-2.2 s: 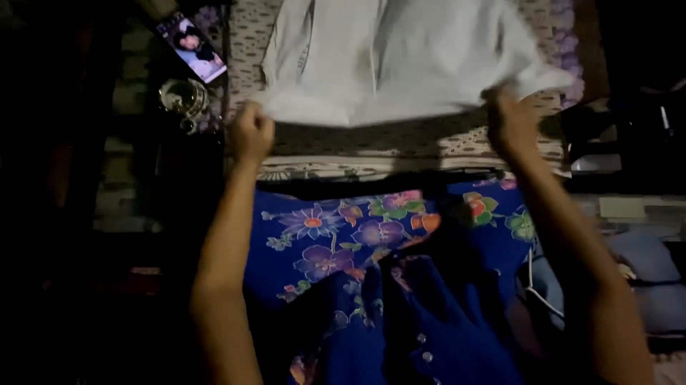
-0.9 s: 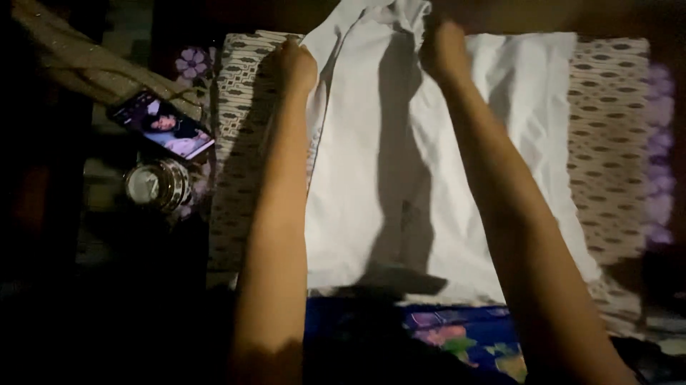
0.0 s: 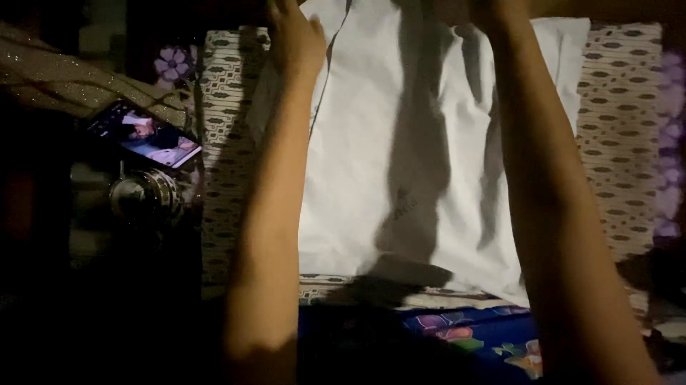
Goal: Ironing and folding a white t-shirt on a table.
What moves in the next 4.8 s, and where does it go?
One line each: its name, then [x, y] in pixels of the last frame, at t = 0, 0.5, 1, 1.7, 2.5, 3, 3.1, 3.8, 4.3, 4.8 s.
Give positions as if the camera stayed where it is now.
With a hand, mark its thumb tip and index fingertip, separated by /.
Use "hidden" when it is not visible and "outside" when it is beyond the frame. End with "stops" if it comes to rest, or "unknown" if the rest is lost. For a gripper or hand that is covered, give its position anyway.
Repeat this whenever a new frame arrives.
white t-shirt with round logo: [413, 144] [402, 148] [409, 133] [410, 136] [411, 130] [406, 136] [403, 135] [416, 169] [419, 155] [419, 155]
left hand: [315, 16]/outside [341, 59]/[326, 37] [319, 127]/[309, 111] [334, 272]/[335, 273] [353, 208]/[352, 203] [284, 194]/[263, 175] [281, 190]/[267, 172] [481, 272]/[498, 242] [494, 263]/[516, 239] [530, 261]/[552, 238]

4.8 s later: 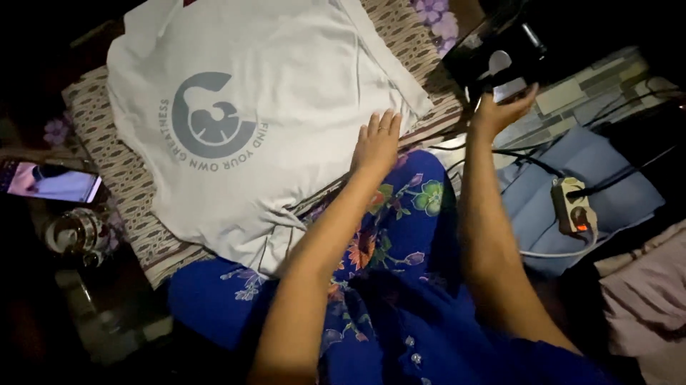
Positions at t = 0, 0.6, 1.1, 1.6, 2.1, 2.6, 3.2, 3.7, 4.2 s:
black clothes iron: [495, 56] [476, 44] [360, 111] [369, 98] [375, 102] [364, 83] [401, 74] [394, 59] [402, 69]
left hand: [395, 144]/[398, 115] [360, 143]/[363, 132] [343, 161]/[328, 128] [338, 157]/[325, 124] [340, 156]/[327, 123] [348, 153]/[328, 123] [350, 145]/[322, 119] stops
right hand: [485, 84]/[530, 80] [485, 46]/[504, 36] [361, 102]/[369, 83] [362, 81]/[380, 69] [370, 87]/[387, 70] [364, 73]/[371, 55] [408, 50]/[417, 43] [408, 41]/[415, 29] [407, 59]/[420, 45]

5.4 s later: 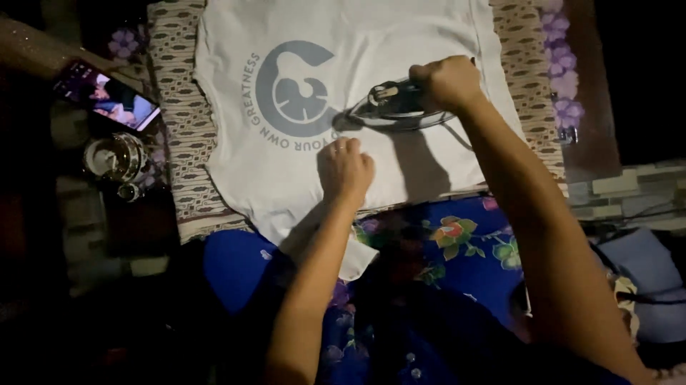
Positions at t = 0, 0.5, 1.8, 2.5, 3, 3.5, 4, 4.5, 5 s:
white t-shirt with round logo: [343, 94] [343, 94] [343, 94] [343, 94] [343, 94] [343, 94] [336, 114] [325, 114] [332, 122]
black clothes iron: [402, 105] [374, 83] [498, 74] [502, 132] [467, 145] [384, 160] [394, 156] [312, 164] [443, 135]
left hand: [371, 157]/[364, 141] [359, 156]/[350, 145] [418, 153]/[408, 127] [412, 160]/[402, 136] [390, 182]/[381, 151] [319, 191]/[313, 171] [313, 197]/[305, 190] [306, 202]/[297, 203] [304, 207]/[299, 207]
right hand: [419, 79]/[418, 74] [385, 56]/[390, 49] [516, 60]/[545, 48] [520, 112]/[543, 105] [477, 123]/[485, 116] [396, 151]/[397, 143] [397, 146]/[405, 135] [326, 154]/[325, 146] [452, 119]/[465, 119]

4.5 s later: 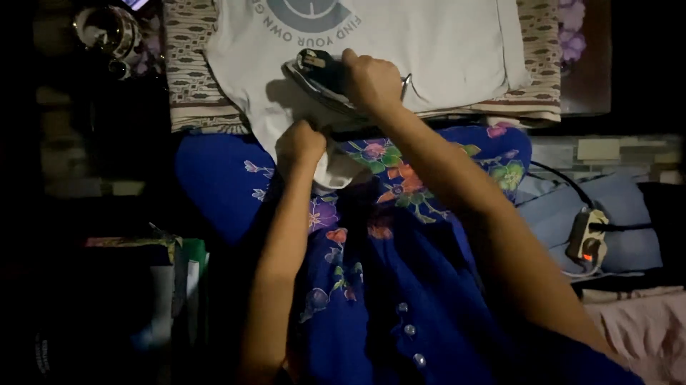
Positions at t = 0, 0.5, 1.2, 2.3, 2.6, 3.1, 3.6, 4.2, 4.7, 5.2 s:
black clothes iron: [338, 81] [480, 66] [356, 63] [278, 82] [311, 96] [246, 69] [247, 76] [253, 80] [282, 83] [253, 96]
left hand: [321, 128]/[310, 128] [325, 128]/[317, 130] [327, 136]/[325, 117] [244, 113]/[242, 117] [242, 116]/[242, 117] [257, 125]/[256, 124] [254, 133]/[248, 130] [256, 141]/[250, 138] [264, 129]/[257, 128] [263, 133]/[264, 134]
right hand: [355, 71]/[355, 61] [494, 48]/[508, 48] [367, 65]/[370, 36] [273, 65]/[285, 50] [309, 86]/[314, 67] [234, 51]/[247, 39] [238, 52]/[250, 45] [249, 57]/[259, 51] [276, 70]/[283, 54] [260, 79]/[255, 66]

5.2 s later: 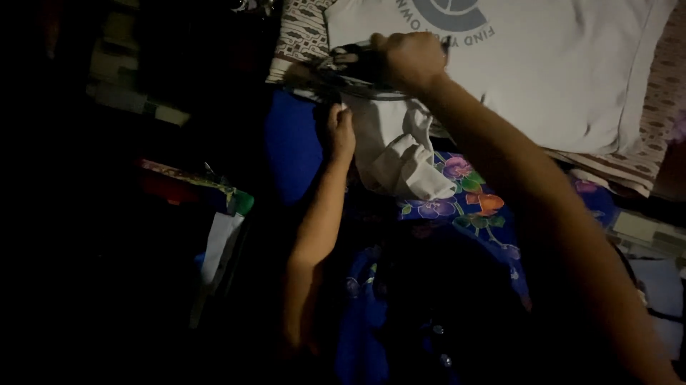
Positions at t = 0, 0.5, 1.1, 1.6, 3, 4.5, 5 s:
white t-shirt with round logo: [488, 41] [496, 51] [499, 47] [496, 46] [497, 45] [509, 31] [507, 29]
black clothes iron: [367, 70] [488, 90] [495, 87] [509, 114] [475, 77] outside outside
left hand: [346, 108]/[344, 109] [400, 119]/[389, 105] [423, 118]/[410, 122] [421, 124]/[408, 126] [344, 76]/[341, 85] [357, 24]/[351, 15] [357, 31]/[346, 20]
right hand: [381, 55]/[382, 40] [495, 78]/[515, 70] [508, 82]/[519, 67] [537, 110]/[541, 98] [489, 62]/[503, 55] outside outside

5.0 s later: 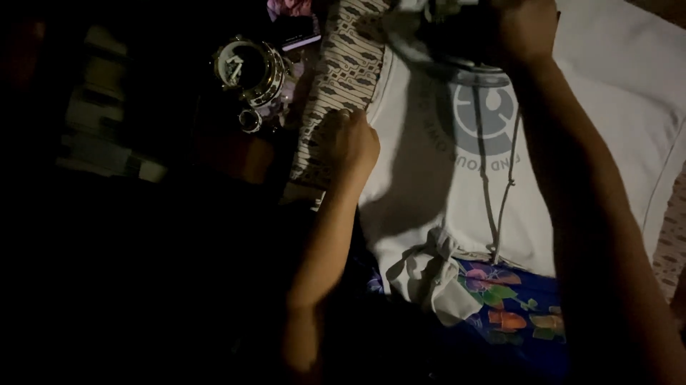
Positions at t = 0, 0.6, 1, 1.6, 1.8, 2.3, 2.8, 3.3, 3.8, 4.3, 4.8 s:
white t-shirt with round logo: [517, 130] [519, 115] [519, 115] [519, 115] [519, 115] [519, 115] [519, 115] [519, 115] [519, 115] [519, 115] [524, 125]
black clothes iron: [456, 37] [454, 74] [450, 58] [485, 75] [549, 94] outside [591, 150] outside [657, 215] [515, 198] [586, 219]
left hand: [368, 127]/[358, 115] [397, 113]/[391, 95] [395, 124]/[385, 110] [446, 132]/[438, 109] [492, 145]/[481, 125] [506, 163]/[489, 149] [543, 190]/[531, 175] [532, 205]/[521, 190] [497, 211]/[509, 188] [445, 202]/[445, 196] [443, 199]/[445, 188]
right hand: [494, 20]/[497, 18] [464, 54]/[488, 41] [451, 35]/[474, 23] [504, 50]/[529, 38] [567, 74]/[596, 71] outside [611, 143]/[629, 128] outside [681, 210]/outside [540, 194]/[545, 183] [607, 217]/[620, 210]

